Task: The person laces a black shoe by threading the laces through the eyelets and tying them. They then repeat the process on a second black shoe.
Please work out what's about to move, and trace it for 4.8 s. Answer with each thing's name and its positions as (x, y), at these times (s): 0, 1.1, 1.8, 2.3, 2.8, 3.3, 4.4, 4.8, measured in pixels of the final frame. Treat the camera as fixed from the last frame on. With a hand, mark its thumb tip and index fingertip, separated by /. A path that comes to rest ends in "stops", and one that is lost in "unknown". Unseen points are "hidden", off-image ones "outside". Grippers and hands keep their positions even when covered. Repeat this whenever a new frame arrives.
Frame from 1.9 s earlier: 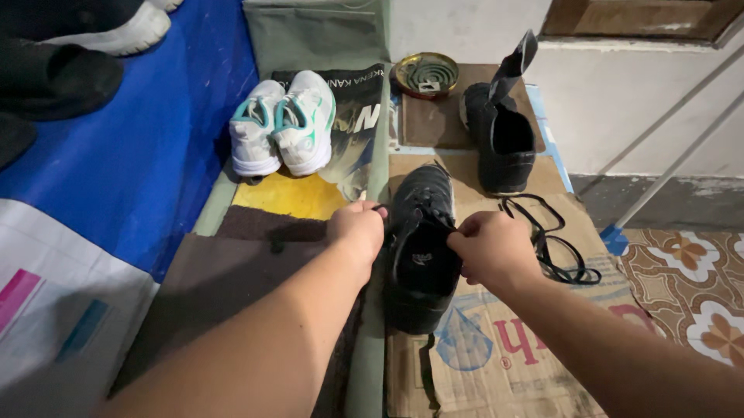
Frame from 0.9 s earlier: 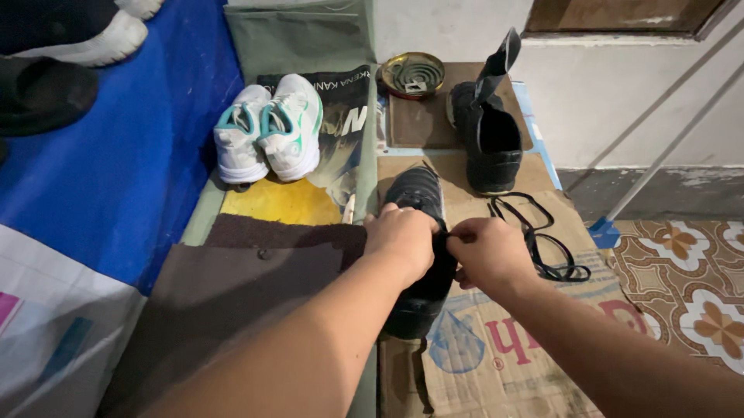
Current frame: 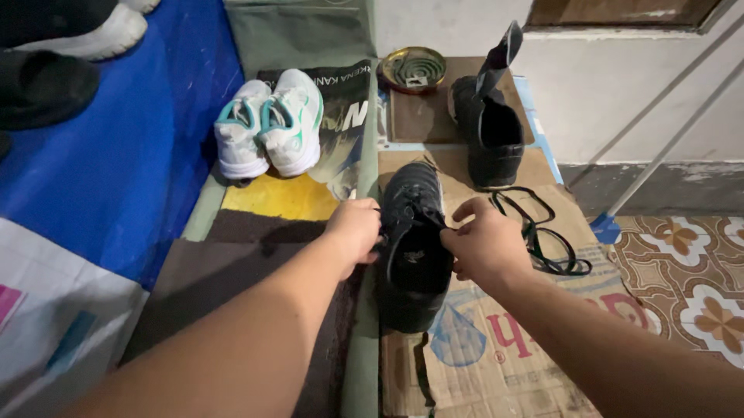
black shoe: (414, 247) (419, 254) (411, 256) (414, 252) (412, 255) (409, 258) (411, 265) (410, 264)
black shoelace: (398, 216) (437, 234) (390, 214) (402, 216) (402, 221) (396, 222) stops
left hand: (378, 220)/(386, 222) (418, 239)/(439, 229) (380, 210)/(371, 205) (382, 235)/(385, 227) (388, 239)/(383, 232) (386, 234)/(381, 230) (380, 246)/(385, 236) (381, 246)/(387, 235)
right hand: (447, 237)/(459, 222) (450, 238)/(448, 236) (437, 247)/(458, 219) (445, 238)/(435, 207) (437, 234)/(427, 228) (406, 245)/(418, 241) (402, 257)/(402, 250) (398, 241)/(405, 239)

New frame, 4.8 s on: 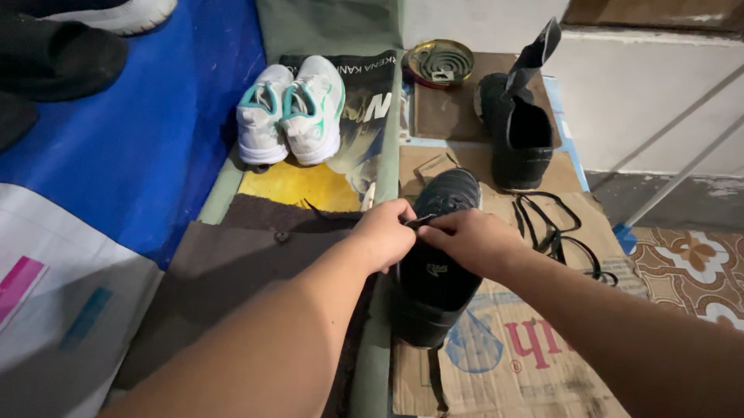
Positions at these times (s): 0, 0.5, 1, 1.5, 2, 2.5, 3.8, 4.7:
black shoelace: (423, 218) (437, 218) (432, 212) (445, 220) (420, 216) (431, 217) (431, 217) (480, 249)
left hand: (406, 237)/(412, 226) (413, 231)/(416, 216) (427, 217)/(423, 214) (411, 220)/(405, 218) (412, 222)/(409, 219) (407, 218)/(403, 217) (406, 217)/(403, 219) (432, 225)/(437, 205)
right hand: (424, 234)/(431, 232) (452, 250)/(450, 255) (436, 223)/(433, 230) (454, 231)/(453, 246) (420, 231)/(426, 224) (437, 251)/(422, 251) (442, 270)/(428, 276) (494, 227)/(502, 215)

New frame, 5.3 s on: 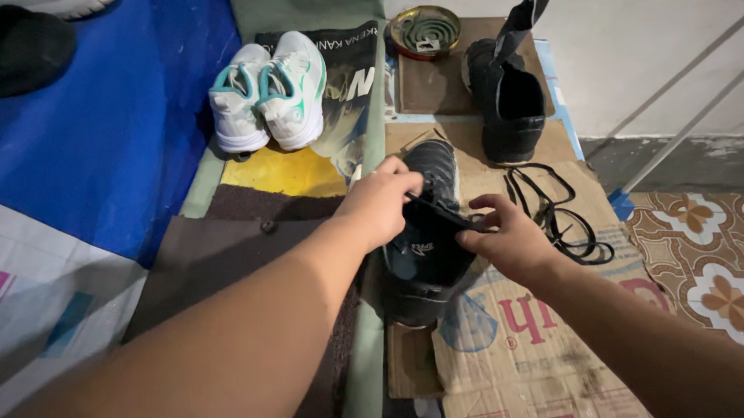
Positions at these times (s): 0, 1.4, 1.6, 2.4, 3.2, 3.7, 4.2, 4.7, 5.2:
black shoelace: (451, 209) (444, 206) (442, 206) (440, 207) (427, 203) (436, 199) (418, 192) (423, 190) (409, 193)
left hand: (396, 205)/(415, 194) (414, 162)/(415, 165) (426, 208)/(425, 207) (409, 213)/(423, 200) (398, 189)/(399, 188) (412, 214)/(422, 208) (395, 200)/(398, 185) (407, 190)/(402, 184) (386, 182)/(375, 188)
right hand: (462, 239)/(471, 208) (446, 217)/(456, 216) (452, 206)/(456, 219) (438, 225)/(450, 216) (431, 218)/(451, 217) (436, 210)/(455, 196) (448, 210)/(448, 202) (445, 219)/(439, 185) (443, 223)/(426, 189)

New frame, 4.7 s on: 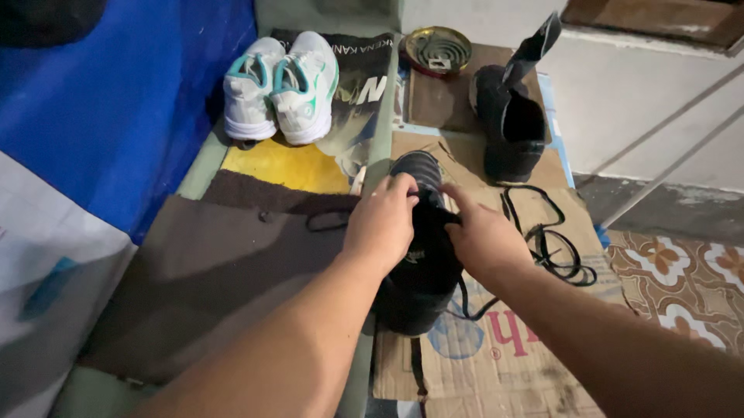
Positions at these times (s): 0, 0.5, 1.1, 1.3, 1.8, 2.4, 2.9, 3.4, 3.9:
black shoelace: (431, 199) (418, 200) (468, 191) (464, 199) (436, 201) (428, 198) (425, 203) (437, 202) (419, 189)
left hand: (416, 197)/(412, 191) (398, 186)/(385, 192) (301, 177)/(263, 157) (390, 177)/(379, 176) (415, 218)/(414, 194) (410, 215)/(422, 189) (397, 214)/(414, 201) (408, 225)/(421, 205) (404, 191)/(407, 190)
right hand: (449, 228)/(446, 195) (447, 232)/(434, 198) (529, 174)/(511, 177) (539, 176)/(522, 192) (431, 215)/(425, 176) (448, 215)/(435, 199) (448, 218)/(432, 198) (441, 211)/(437, 195) (446, 213)/(441, 200)

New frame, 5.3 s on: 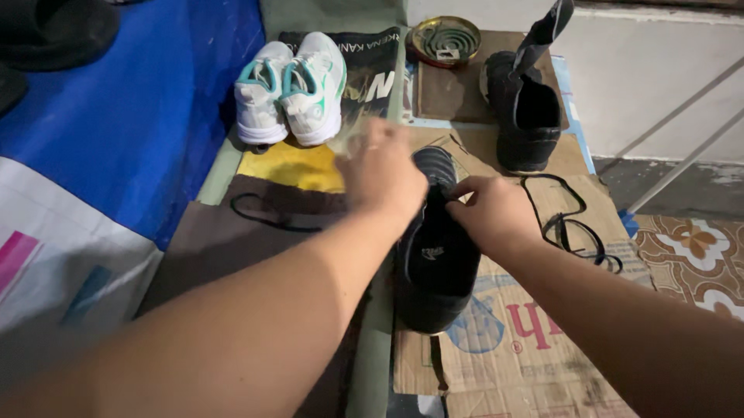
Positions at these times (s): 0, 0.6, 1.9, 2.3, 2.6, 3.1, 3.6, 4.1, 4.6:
black shoelace: (437, 192) (456, 197) (408, 184) (422, 184) (456, 195) (457, 198) (394, 183) (457, 194) (452, 200)
left hand: (403, 165)/(398, 141) (435, 197)/(437, 191) (390, 186)/(397, 184) (395, 179)/(400, 164) (453, 202)/(443, 190) (439, 211)/(444, 209) (385, 176)/(387, 172) (446, 204)/(439, 192) (435, 209)/(445, 199)
right hand: (453, 210)/(454, 199) (455, 203)/(461, 201) (464, 207)/(462, 191) (453, 209)/(468, 187) (452, 209)/(466, 194) (463, 208)/(468, 211) (461, 204)/(467, 206) (454, 209)/(480, 190) (460, 211)/(471, 189)

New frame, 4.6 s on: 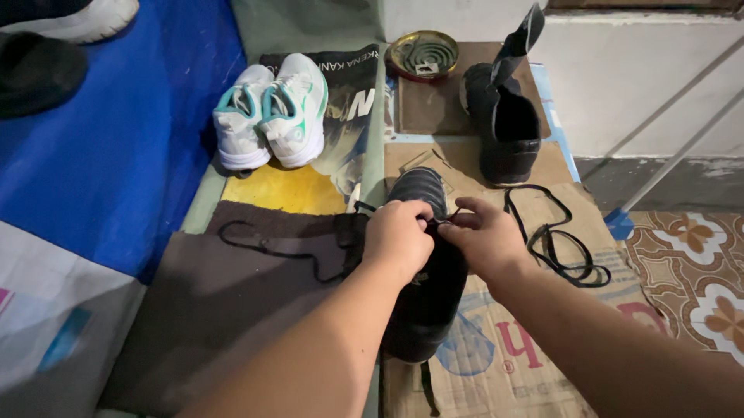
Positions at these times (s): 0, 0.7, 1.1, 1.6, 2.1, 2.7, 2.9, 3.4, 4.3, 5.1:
black shoe: (425, 266) (427, 264) (428, 264) (425, 263) (417, 265) (418, 265) (417, 266) (421, 275) (412, 259) (413, 257)
black shoelace: (437, 219) (393, 214) (333, 219) (328, 222) (328, 222) (404, 215) (401, 219) (471, 235) (398, 219) (441, 219)
left hand: (421, 229)/(430, 218) (377, 208)/(384, 205) (405, 206)/(389, 196) (397, 217)/(393, 208) (399, 217)/(394, 215) (396, 218)/(391, 213) (395, 219)/(390, 218) (398, 230)/(388, 225) (387, 220)/(373, 210) (391, 215)/(375, 219)
right hand: (445, 230)/(456, 205) (453, 229)/(456, 224) (448, 229)/(442, 205) (458, 236)/(433, 221) (415, 245)/(403, 208) (406, 237)/(412, 232) (407, 244)/(416, 240) (470, 209)/(479, 212) (400, 216)/(395, 207) (448, 193)/(442, 170)

